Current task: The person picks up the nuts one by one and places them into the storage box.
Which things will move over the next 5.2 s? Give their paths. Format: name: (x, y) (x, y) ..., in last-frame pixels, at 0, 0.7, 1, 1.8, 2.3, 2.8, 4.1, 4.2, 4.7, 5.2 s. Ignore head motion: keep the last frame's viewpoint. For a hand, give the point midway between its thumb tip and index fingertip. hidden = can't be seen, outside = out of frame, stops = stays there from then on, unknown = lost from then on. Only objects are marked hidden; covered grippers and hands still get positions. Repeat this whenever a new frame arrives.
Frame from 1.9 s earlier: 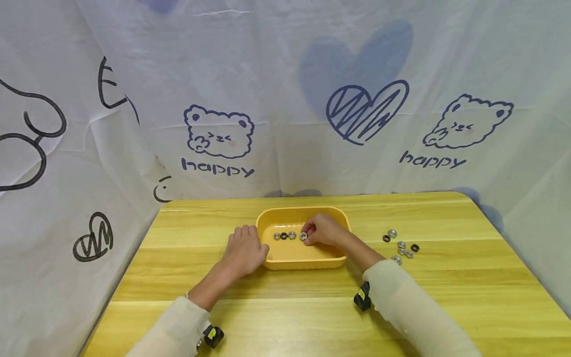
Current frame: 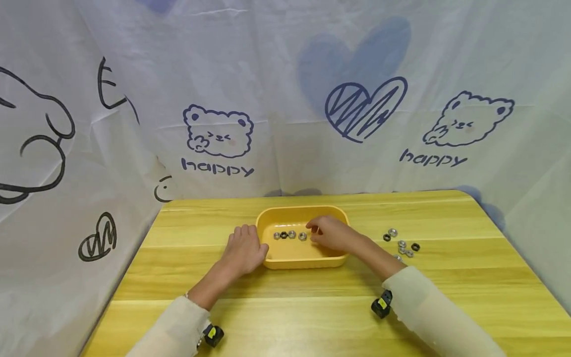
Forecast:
right hand: (306, 230) (308, 226) (315, 223) (337, 215) (348, 214) (356, 216) (375, 216) (375, 216) (379, 218) (381, 222)

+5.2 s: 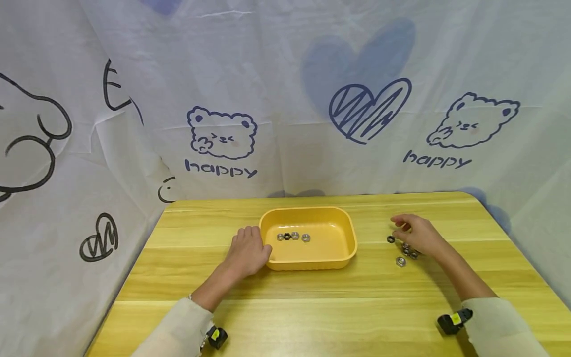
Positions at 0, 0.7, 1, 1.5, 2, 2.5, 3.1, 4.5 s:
silver hex nut: hidden (396, 235) (396, 234) (396, 233) (396, 232) (395, 231) (393, 226) (377, 218)
right hand: (384, 224) (387, 231) (387, 232) (388, 233) (387, 232) (386, 230) (384, 224) (370, 218)

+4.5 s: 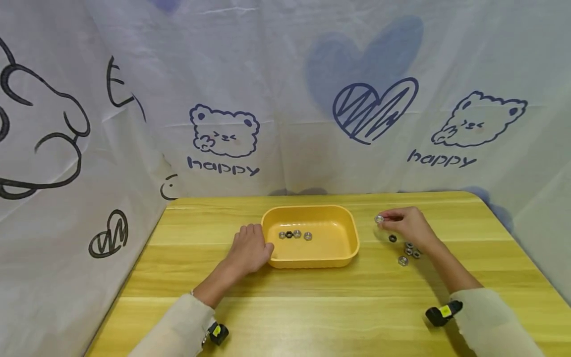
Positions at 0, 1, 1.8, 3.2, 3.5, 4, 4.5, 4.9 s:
silver hex nut: (379, 218) (353, 214) (331, 216) (313, 226) stops
right hand: (373, 218) (348, 214) (327, 216) (310, 224) (309, 227) stops

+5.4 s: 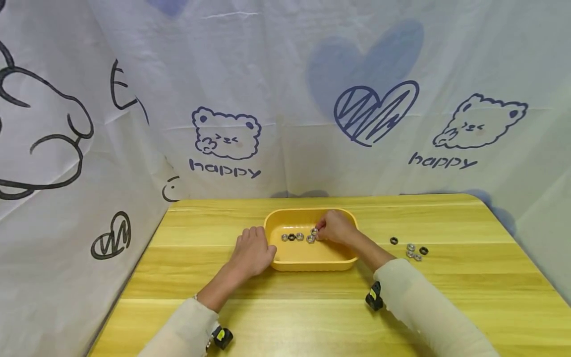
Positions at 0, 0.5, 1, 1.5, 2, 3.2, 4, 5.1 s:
right hand: (313, 232) (316, 236) (316, 236) (319, 224) (328, 217) (356, 220) (380, 232) (393, 256)

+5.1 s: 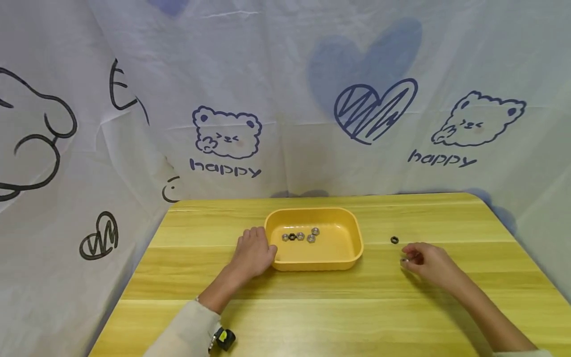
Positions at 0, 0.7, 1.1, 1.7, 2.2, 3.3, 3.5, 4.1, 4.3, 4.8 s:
silver hex nut: (404, 262) (404, 262) (404, 261) (402, 262) (399, 254) (386, 237) (381, 235) (364, 227) (357, 227) (345, 225)
right hand: (394, 255) (395, 261) (395, 260) (393, 262) (389, 251) (378, 237) (375, 234) (358, 228) (352, 227) (339, 225)

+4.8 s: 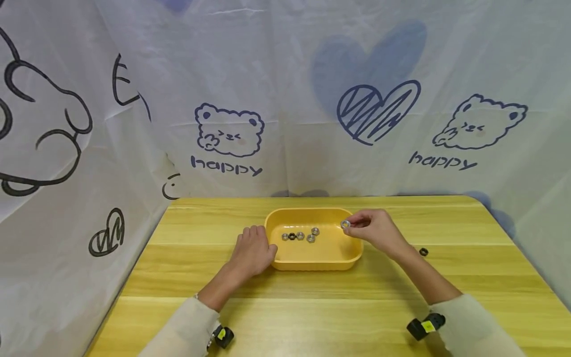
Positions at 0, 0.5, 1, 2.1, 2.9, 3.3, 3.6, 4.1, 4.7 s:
silver hex nut: (345, 225) (338, 224) (332, 224) (322, 229) (319, 233) (319, 237) stops
right hand: (340, 225) (334, 223) (328, 224) (318, 228) (316, 233) (317, 237) stops

